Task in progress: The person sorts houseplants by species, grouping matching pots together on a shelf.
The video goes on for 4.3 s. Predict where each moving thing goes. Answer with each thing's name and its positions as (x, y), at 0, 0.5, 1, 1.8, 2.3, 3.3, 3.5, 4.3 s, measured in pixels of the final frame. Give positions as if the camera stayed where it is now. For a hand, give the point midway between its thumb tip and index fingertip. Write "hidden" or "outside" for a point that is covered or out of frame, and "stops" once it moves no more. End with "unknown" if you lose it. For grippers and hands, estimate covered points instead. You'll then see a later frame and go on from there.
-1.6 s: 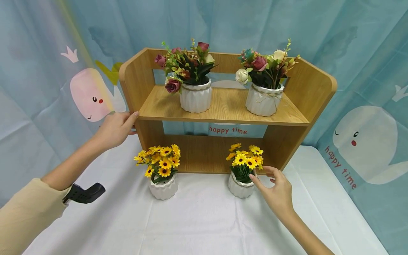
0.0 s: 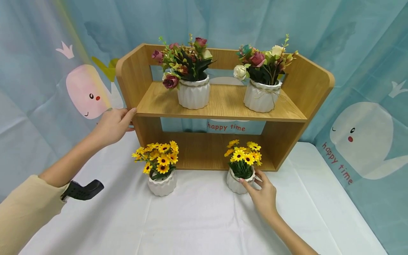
white pot of yellow sunflowers with twine: (242, 171) (241, 171) (238, 171) (236, 169) (229, 161) (210, 147) (206, 145) (193, 141)
right hand: (244, 176) (242, 176) (238, 173) (237, 171) (231, 162) (208, 148) (204, 147) (188, 142)

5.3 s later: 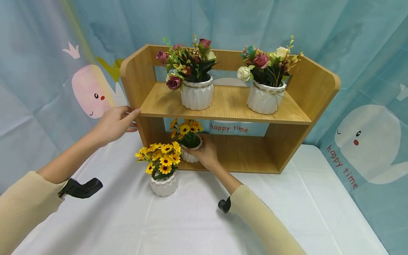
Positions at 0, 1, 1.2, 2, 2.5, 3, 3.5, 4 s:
right hand: (186, 143) (191, 156) (186, 162) (164, 181) (161, 183) (158, 187) (159, 185) (159, 179)

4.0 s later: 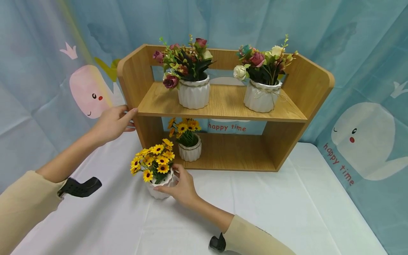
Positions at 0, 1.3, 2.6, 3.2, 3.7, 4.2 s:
white ribbed pot of yellow sunflowers: (157, 171) (162, 172) (192, 166) (210, 159) (221, 152) (232, 147)
right hand: (158, 178) (161, 177) (194, 169) (210, 162) (222, 155) (232, 149)

